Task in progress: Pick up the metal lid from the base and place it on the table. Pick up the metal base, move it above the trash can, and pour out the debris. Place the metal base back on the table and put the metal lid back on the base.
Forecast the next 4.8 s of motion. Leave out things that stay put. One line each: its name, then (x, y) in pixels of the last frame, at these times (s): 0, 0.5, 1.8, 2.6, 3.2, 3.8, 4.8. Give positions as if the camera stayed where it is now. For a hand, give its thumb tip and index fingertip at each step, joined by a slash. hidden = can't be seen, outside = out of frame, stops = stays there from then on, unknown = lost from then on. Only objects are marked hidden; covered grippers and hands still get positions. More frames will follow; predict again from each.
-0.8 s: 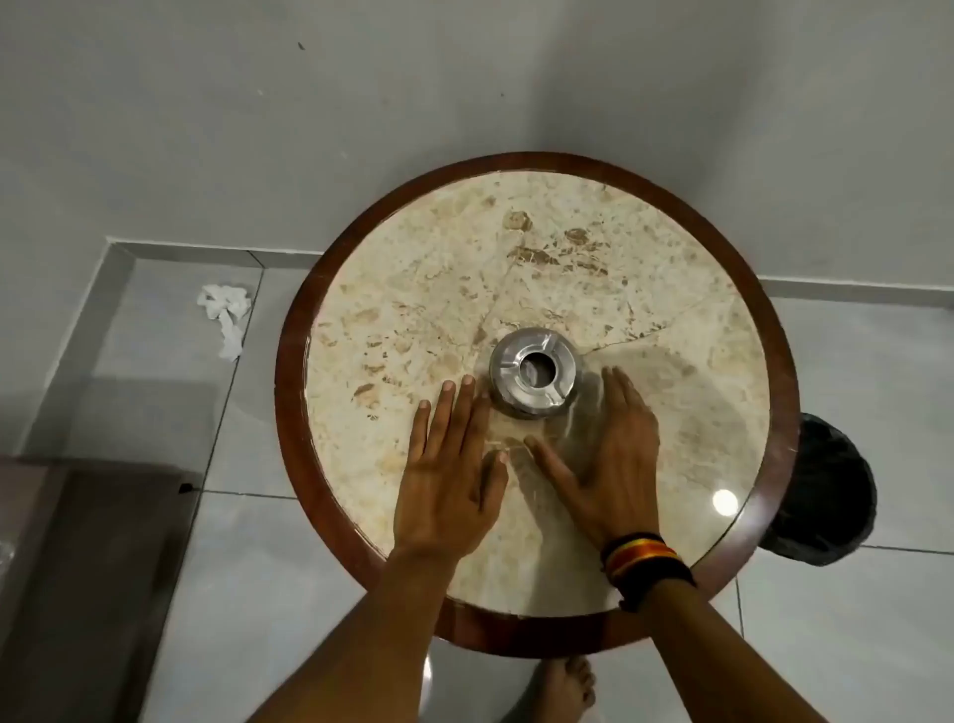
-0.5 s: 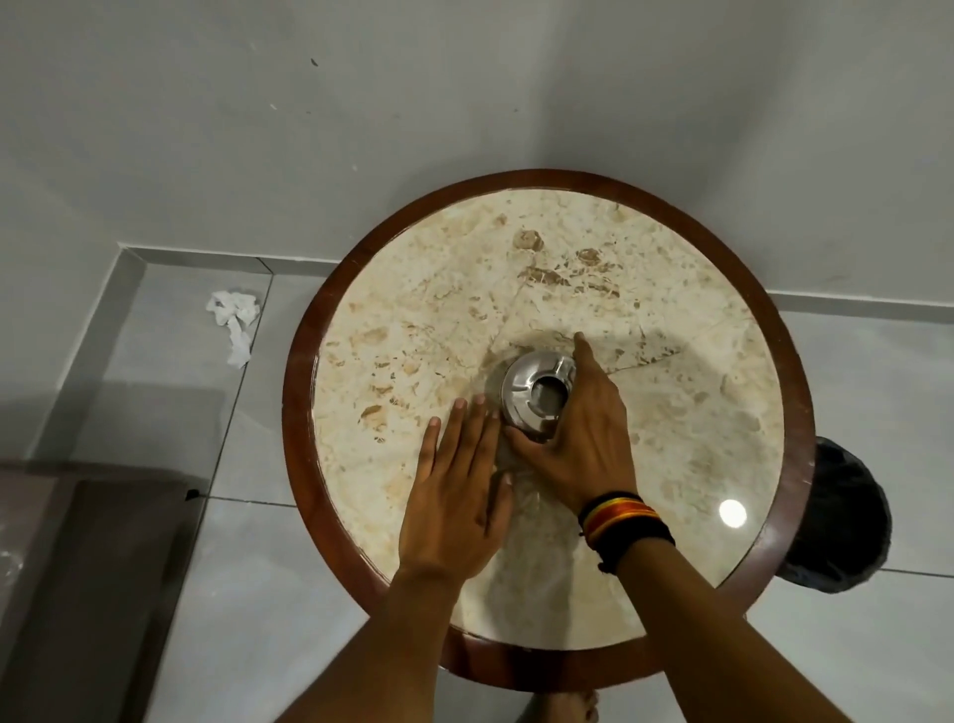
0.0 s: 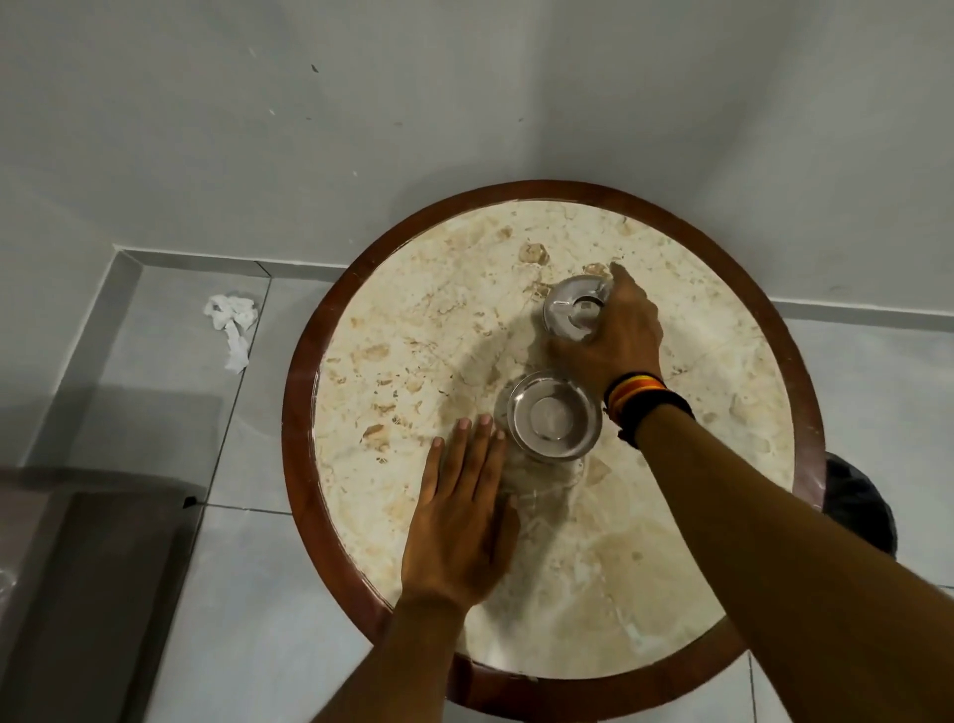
round metal ashtray lid with center hole: (583, 310) (580, 316) (580, 316) (580, 316) (580, 316) (578, 299) (550, 435)
round metal ashtray base dish: (553, 416) (553, 415) (803, 541) (596, 427) (560, 444) stops
left hand: (507, 491)/(492, 431) (508, 491)/(491, 430) (591, 497)/(626, 445) (494, 483)/(482, 426) (482, 479)/(466, 422) stops
right hand: (535, 323)/(610, 270) (539, 479)/(537, 451) (832, 569)/(826, 562) (626, 498)/(624, 478) (581, 463)/(593, 436) (535, 331)/(595, 274) (516, 470)/(556, 382)

